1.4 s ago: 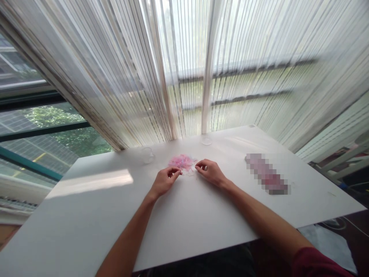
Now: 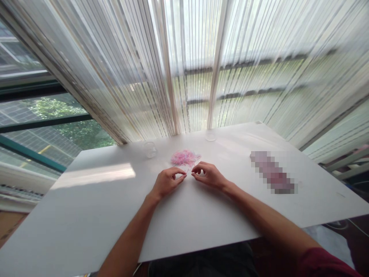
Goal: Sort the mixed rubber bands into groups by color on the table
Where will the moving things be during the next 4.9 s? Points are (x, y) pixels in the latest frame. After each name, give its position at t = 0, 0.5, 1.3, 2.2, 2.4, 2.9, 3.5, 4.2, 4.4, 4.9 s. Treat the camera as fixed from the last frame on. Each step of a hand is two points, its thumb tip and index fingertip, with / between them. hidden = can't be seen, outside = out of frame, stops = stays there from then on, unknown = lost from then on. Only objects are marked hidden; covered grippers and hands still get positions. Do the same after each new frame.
light blue rubber band: (187, 175) (154, 177) (158, 183) (159, 180) stops
pink rubber band: hidden hidden hidden hidden hidden hidden (187, 182) (192, 175) (204, 170) (209, 170)
left hand: (184, 176)/(186, 176) (154, 177)/(153, 177) (156, 183)/(156, 183) (158, 181)/(158, 179) (158, 180)/(159, 179) (157, 176)/(158, 174) (178, 186)/(180, 185) (178, 187)/(180, 186) (177, 186)/(178, 187) (178, 182)/(179, 181)
right hand: (193, 174)/(192, 175) (195, 171)/(193, 174) (195, 172)/(193, 174) (201, 164)/(199, 167) (206, 164)/(203, 165) (201, 172)/(199, 173) (188, 182)/(187, 183) (195, 176)/(193, 178) (207, 170)/(205, 172) (211, 169)/(210, 171)

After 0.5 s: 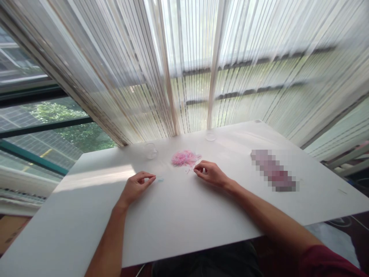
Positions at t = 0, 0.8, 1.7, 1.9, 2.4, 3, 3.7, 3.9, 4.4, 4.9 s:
light blue rubber band: (156, 177) (160, 184) (162, 181) stops
pink rubber band: hidden hidden hidden hidden hidden (188, 181) (194, 175) (205, 170) (210, 169) (197, 171)
left hand: (156, 177)/(155, 178) (158, 183)/(158, 183) (160, 182)/(160, 179) (160, 181)/(161, 179) (159, 177)/(160, 175) (180, 186)/(182, 185) (180, 187)/(182, 186) (179, 186)/(181, 187) (180, 182)/(181, 181) (187, 173)/(188, 173)
right hand: (197, 171)/(195, 173) (196, 171)/(195, 174) (203, 164)/(200, 166) (208, 164)/(204, 164) (202, 171)/(201, 173) (190, 182)/(189, 183) (196, 176)/(195, 177) (208, 169)/(207, 171) (212, 169)/(211, 170) (198, 172)/(196, 172)

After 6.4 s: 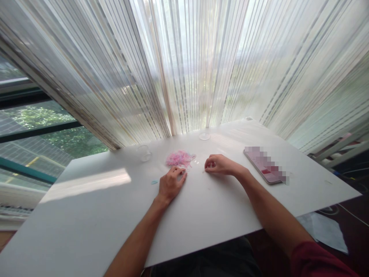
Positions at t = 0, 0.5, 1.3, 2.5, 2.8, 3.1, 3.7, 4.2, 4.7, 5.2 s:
pink rubber band: (204, 171) (204, 170) (201, 168) (206, 172) (206, 172) (204, 170) (202, 169) (200, 169) (190, 169) (188, 171)
left hand: (184, 174)/(185, 171) (185, 172)/(186, 171) (186, 171)/(187, 170) (180, 173)/(181, 170) (179, 172)/(180, 170) (181, 174)/(182, 172) (181, 174)/(182, 175) (178, 170)/(178, 171) (181, 172)/(181, 172) (183, 173)/(183, 173)
right hand: (206, 171)/(206, 171) (207, 171)/(206, 170) (202, 170)/(201, 169) (208, 173)/(207, 174) (208, 172)/(206, 172) (206, 173)/(203, 171) (204, 171)/(202, 170) (203, 170)/(200, 169) (193, 170)/(189, 168) (189, 172)/(188, 172)

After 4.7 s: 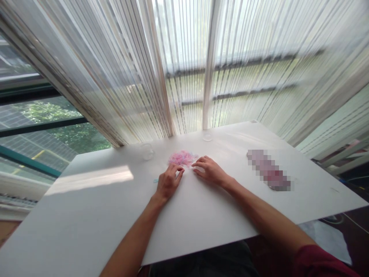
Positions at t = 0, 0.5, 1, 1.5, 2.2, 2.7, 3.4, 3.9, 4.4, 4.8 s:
pink rubber band: (192, 168) (190, 170) (190, 172) (202, 171) (199, 173) stops
left hand: (182, 171)/(183, 171) (185, 172)/(185, 173) (185, 175)/(185, 174) (192, 174)/(193, 174) (194, 174)/(194, 174) (179, 169)/(180, 169) (194, 177)/(194, 174) (194, 174)/(195, 175) stops
right hand: (195, 170)/(191, 168) (191, 171)/(190, 172) (192, 173)/(191, 174) (207, 174)/(204, 171) (203, 174)/(200, 172) (200, 173)/(199, 174) (207, 173)/(204, 169) (207, 172)/(206, 173) (208, 172)/(206, 172) (208, 169)/(207, 170)

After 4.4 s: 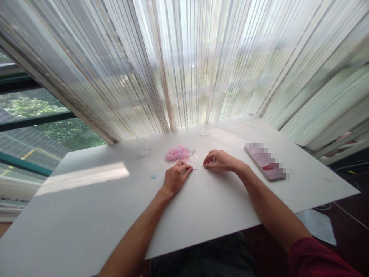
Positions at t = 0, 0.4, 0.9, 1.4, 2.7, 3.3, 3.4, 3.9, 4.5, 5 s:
left hand: (191, 169)/(192, 169) (191, 169)/(191, 170) (191, 169)/(191, 170) (175, 162)/(177, 161) (179, 163)/(180, 159) (180, 163)/(181, 161) (180, 163)/(181, 161) (185, 166)/(187, 159) (186, 167)/(187, 165) (184, 167)/(185, 166)
right hand: (206, 166)/(204, 167) (206, 164)/(204, 164) (195, 169)/(194, 170) (195, 168)/(193, 169) (192, 161)/(192, 162) (194, 161)/(194, 163) (194, 161)/(194, 163) (192, 165)/(191, 167) stops

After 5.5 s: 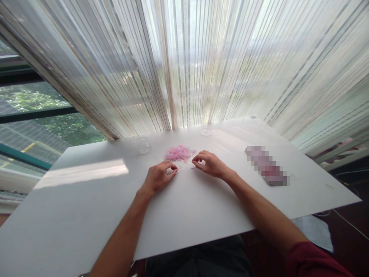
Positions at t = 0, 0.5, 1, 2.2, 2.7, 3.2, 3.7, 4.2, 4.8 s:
pale purple rubber band: hidden hidden hidden (190, 155) (184, 162) (183, 167) (174, 170) (172, 173) (173, 173)
left hand: (175, 170)/(176, 171) (175, 171)/(176, 173) (178, 171)/(179, 172) (178, 167)/(180, 166) (182, 166)/(183, 164) (180, 169)/(181, 168) (171, 172)/(173, 172) (169, 174)/(169, 174) (169, 173)/(170, 174)
right hand: (194, 163)/(193, 165) (200, 157)/(199, 160) (201, 155)/(199, 157) (192, 155)/(190, 157) (185, 162)/(185, 163) (190, 169)/(187, 168) (190, 166)/(186, 166) (193, 162)/(190, 162) (189, 169)/(187, 168)

